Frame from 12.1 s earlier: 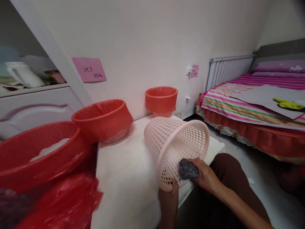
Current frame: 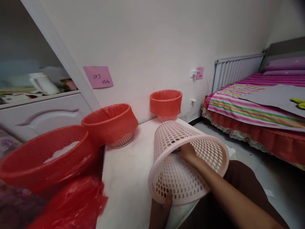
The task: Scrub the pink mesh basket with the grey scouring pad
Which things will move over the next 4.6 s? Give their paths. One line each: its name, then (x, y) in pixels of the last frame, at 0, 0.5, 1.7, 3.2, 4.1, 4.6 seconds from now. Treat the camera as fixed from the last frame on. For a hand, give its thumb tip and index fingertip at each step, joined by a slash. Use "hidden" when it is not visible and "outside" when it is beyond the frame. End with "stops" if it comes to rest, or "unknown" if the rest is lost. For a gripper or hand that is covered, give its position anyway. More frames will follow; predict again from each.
pink mesh basket: (184, 161) (191, 160) (199, 158) (202, 156) (207, 157) (205, 157)
grey scouring pad: hidden hidden hidden (206, 182) (199, 185) (196, 186)
left hand: (169, 186)/(158, 176) (178, 193)/(166, 177) (186, 197)/(179, 182) (178, 182)/(179, 187) (183, 187)/(184, 185) (182, 186)/(183, 181)

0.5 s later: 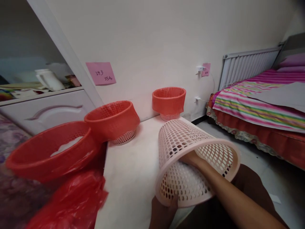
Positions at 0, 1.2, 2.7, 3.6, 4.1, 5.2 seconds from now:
pink mesh basket: (192, 161) (200, 159) (203, 158) (209, 159) stops
grey scouring pad: hidden hidden (206, 185) (199, 187) (195, 188) (189, 162)
left hand: (176, 194)/(165, 177) (185, 198)/(178, 183) (177, 183)/(178, 187) (182, 188)/(183, 186) (181, 187)/(183, 182) (184, 188)/(183, 184)

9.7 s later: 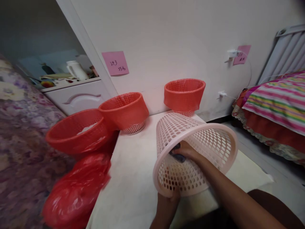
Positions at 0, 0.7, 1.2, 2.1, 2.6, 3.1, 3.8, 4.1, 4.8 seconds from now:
grey scouring pad: (177, 153) (180, 161) (188, 154) (185, 147) hidden hidden (193, 181) (191, 165) (195, 190)
right hand: (174, 151)/(171, 143) (182, 168)/(178, 153) (197, 159)/(190, 145) (191, 152)/(185, 140) unknown

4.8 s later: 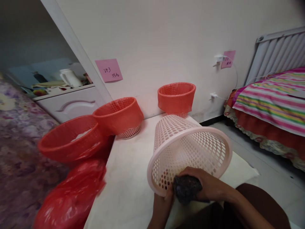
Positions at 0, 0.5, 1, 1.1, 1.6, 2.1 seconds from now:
pink mesh basket: (186, 154) (185, 153) (185, 154) (186, 154) (182, 157) (180, 158)
grey scouring pad: (186, 188) (186, 188) (193, 195) (197, 195) (233, 184) (221, 144)
right hand: (194, 197)/(180, 178) (191, 198)/(179, 179) (202, 200)/(185, 184) (207, 201)/(191, 183) (229, 189)/(234, 169) (217, 150)/(226, 128)

